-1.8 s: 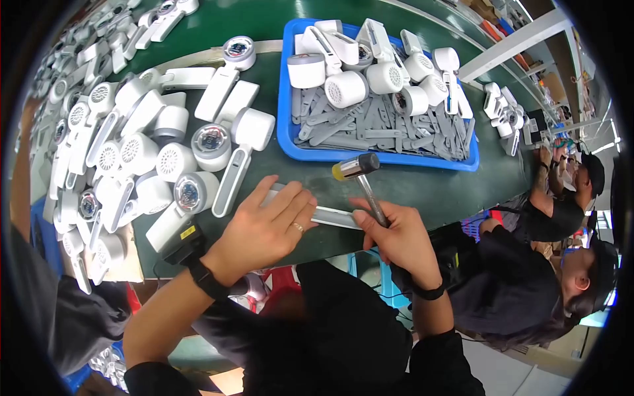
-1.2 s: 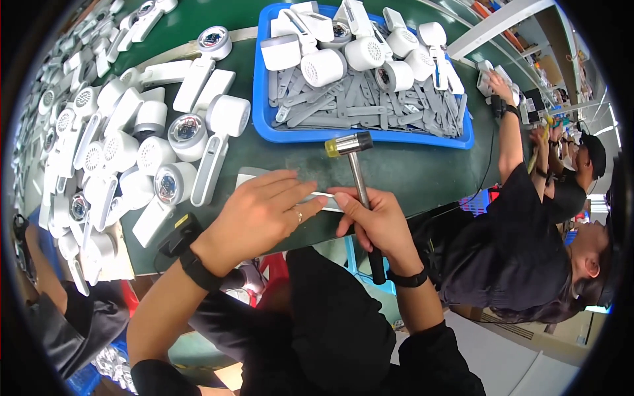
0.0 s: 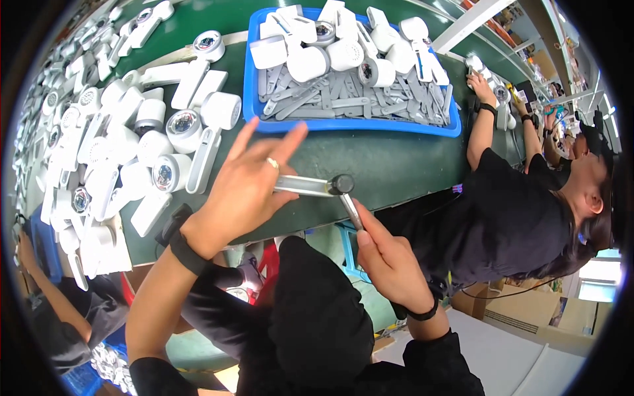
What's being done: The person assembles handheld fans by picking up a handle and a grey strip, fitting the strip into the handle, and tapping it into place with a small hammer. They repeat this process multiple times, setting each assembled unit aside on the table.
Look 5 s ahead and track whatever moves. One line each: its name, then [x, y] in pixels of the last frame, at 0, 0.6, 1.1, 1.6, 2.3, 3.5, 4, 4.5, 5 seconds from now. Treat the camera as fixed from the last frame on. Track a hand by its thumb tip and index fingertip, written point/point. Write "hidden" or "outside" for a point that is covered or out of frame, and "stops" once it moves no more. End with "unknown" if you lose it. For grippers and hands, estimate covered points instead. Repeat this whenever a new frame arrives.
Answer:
small hammer with yellow and black head: [354, 213] [325, 206] [338, 185] [387, 167] [390, 167] [384, 166] [358, 187] [345, 200] [367, 189]
white handheld fan: [285, 183] [277, 184] [281, 186] [267, 186] stops
left hand: [292, 191]/[310, 141] [291, 192]/[290, 111] [287, 216]/[302, 181] [248, 174]/[230, 135] [282, 87]/[282, 79] [295, 104]/[317, 95] [336, 91]/[356, 83] [393, 94]/[404, 84] [396, 73]/[396, 75]
right hand: [358, 239]/[356, 202] [329, 223]/[323, 191] [322, 188]/[320, 177] [371, 177]/[361, 164] [370, 173]/[372, 168] [365, 176]/[365, 169] [350, 198]/[347, 201] [341, 204]/[337, 206] [358, 197]/[347, 193]

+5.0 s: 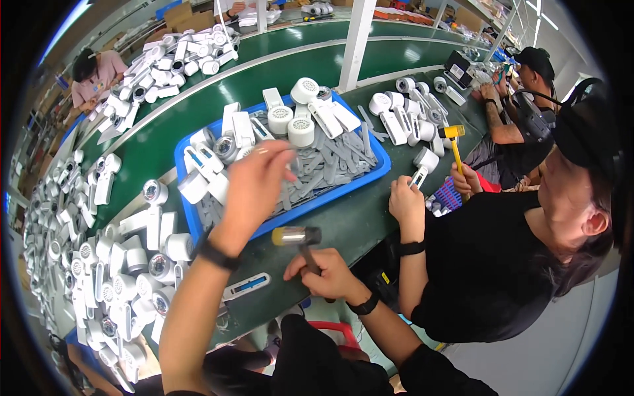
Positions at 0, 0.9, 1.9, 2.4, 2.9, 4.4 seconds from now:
small hammer with yellow and black head: [312, 265] [292, 257] [278, 262] [282, 265] [302, 272] [276, 300]
white handheld fan: [232, 292] [233, 287] [243, 285] [239, 286] [244, 284] [230, 290]
grey plastic strip: [294, 163] [254, 273] [248, 284] [248, 284] [253, 282] [237, 289]
left hand: [287, 158]/[291, 157] [232, 294]/[212, 273] [238, 298]/[225, 284] [234, 298]/[222, 286] [242, 297]/[240, 285] [241, 292]/[196, 246]
right hand: [308, 274]/[295, 276] [272, 268]/[268, 262] [263, 279]/[262, 275] [263, 270]/[265, 272] [295, 275]/[285, 265] [276, 314]/[267, 286]

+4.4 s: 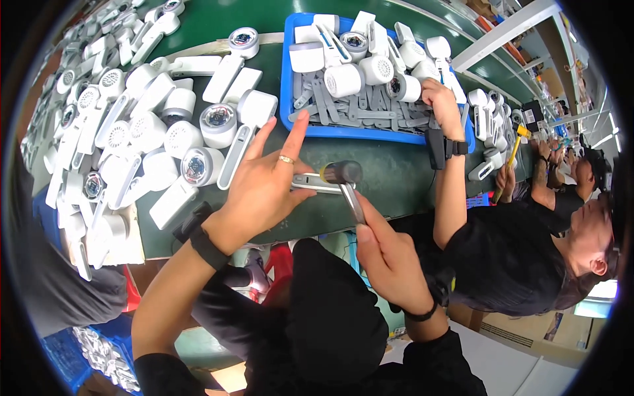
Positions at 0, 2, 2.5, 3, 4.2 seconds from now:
small hammer with yellow and black head: [357, 212] [359, 174] [362, 171] [387, 169] [407, 170]
white handheld fan: [299, 181] [136, 44] hidden hidden hidden
white handheld fan: [306, 52] [306, 52] [295, 50] [322, 203] [326, 192]
left hand: [306, 189]/[306, 111] [144, 48]/[153, 33] [287, 74]/[293, 43] [278, 234]/[301, 180] [341, 101]/[357, 91]
right hand: [351, 228]/[350, 194] [362, 180]/[348, 165] [363, 171]/[348, 157] [381, 168]/[361, 151] [392, 162]/[382, 154]

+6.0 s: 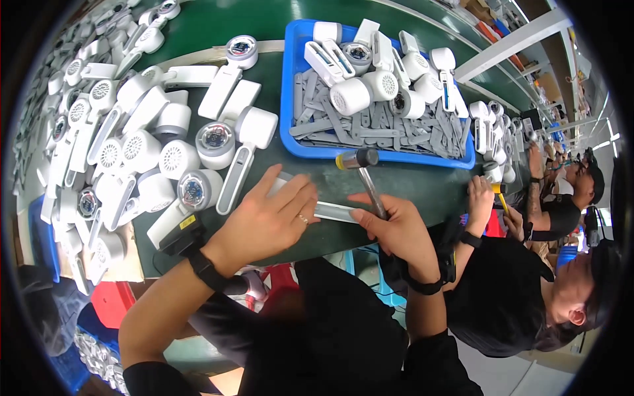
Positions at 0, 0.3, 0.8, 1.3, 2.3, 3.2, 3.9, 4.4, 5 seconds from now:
small hammer with yellow and black head: [376, 203] [376, 210] [378, 212] [382, 246] [351, 238] [366, 203] [386, 202] [367, 210] [355, 231]
white handheld fan: [315, 208] [313, 207] [323, 207] [325, 208] [315, 208] [305, 193] [308, 198] stops
left hand: [309, 216]/[309, 199] [311, 218]/[310, 198] [324, 221]/[334, 208] [325, 218]/[331, 209] [320, 212]/[337, 139] [304, 218]/[308, 171] [325, 215]/[337, 188] [323, 212]/[322, 202] [321, 211]/[315, 204]
right hand: [357, 211]/[353, 205] [358, 208]/[345, 206] [372, 213]/[360, 201] [383, 260]/[379, 231] [360, 255]/[355, 224] [345, 209]/[349, 187] [364, 207]/[366, 195] [351, 212]/[351, 202] [353, 234]/[352, 214]

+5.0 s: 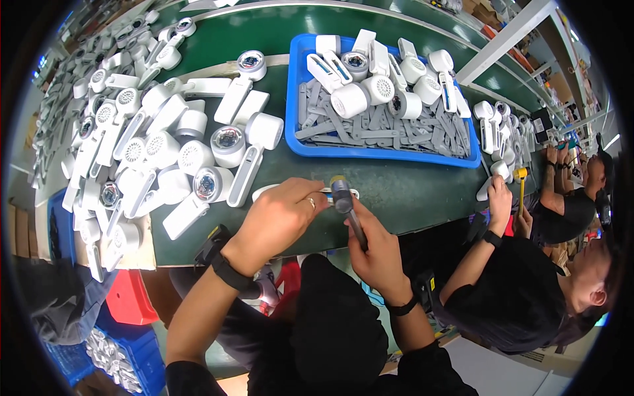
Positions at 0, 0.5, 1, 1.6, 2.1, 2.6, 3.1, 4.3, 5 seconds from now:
small hammer with yellow and black head: [356, 228] [385, 210] [400, 187] [412, 188] [401, 192] [360, 190] [359, 190] [362, 206] [371, 238]
white handheld fan: [312, 196] [310, 194] [297, 199] [297, 199] [304, 193] [301, 197] [308, 200] [314, 210] [314, 207]
grey plastic strip: hidden hidden hidden [299, 86] [354, 185] [319, 198] [325, 200] [331, 212] [331, 209]
left hand: [321, 207]/[314, 200] [324, 205]/[325, 182] [287, 92]/[290, 78] [293, 76]/[284, 70] [315, 205]/[306, 178] [307, 209]/[297, 187] [309, 212]/[303, 192] [314, 220]/[320, 203] [312, 219]/[317, 202]
right hand: [354, 231]/[352, 210] [372, 214]/[373, 208] [385, 189]/[388, 185] [399, 181]/[396, 180] [375, 192]/[374, 194] [342, 199]/[343, 195] [344, 202]/[346, 198] [350, 206]/[342, 202] [379, 251]/[369, 229]

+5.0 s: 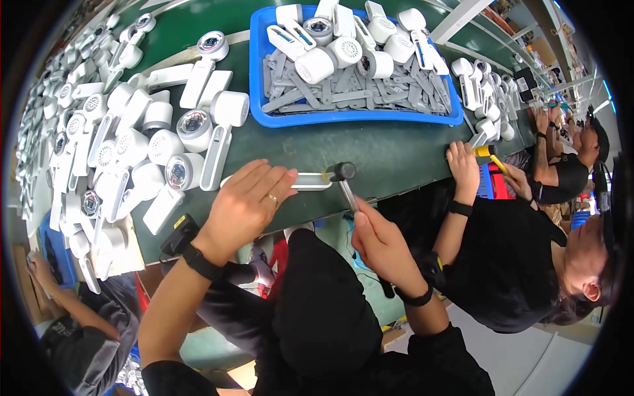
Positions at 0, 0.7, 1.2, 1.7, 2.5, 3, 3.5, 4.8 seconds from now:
small hammer with yellow and black head: [354, 206] [325, 205] [373, 203] [346, 207] [322, 219] [371, 180] [348, 160] [368, 149]
white handheld fan: [292, 181] [284, 179] [298, 168] [292, 174] [286, 181] [281, 183] [37, 143] hidden
grey plastic strip: [308, 180] [300, 180] [285, 184] [272, 188] [260, 198] [258, 202] [35, 157] hidden
left hand: [289, 194]/[292, 175] [283, 188]/[269, 121] [275, 216]/[286, 213] [262, 212]/[260, 189] [261, 209]/[234, 167] [254, 220]/[244, 199] [38, 161]/[34, 165] [326, 83]/[316, 51]
right hand: [363, 219]/[351, 197] [332, 215]/[323, 191] [377, 204]/[357, 190] [347, 219]/[330, 200] [323, 230]/[310, 202] [370, 195]/[344, 171] [351, 160]/[334, 151] [355, 152]/[351, 141]

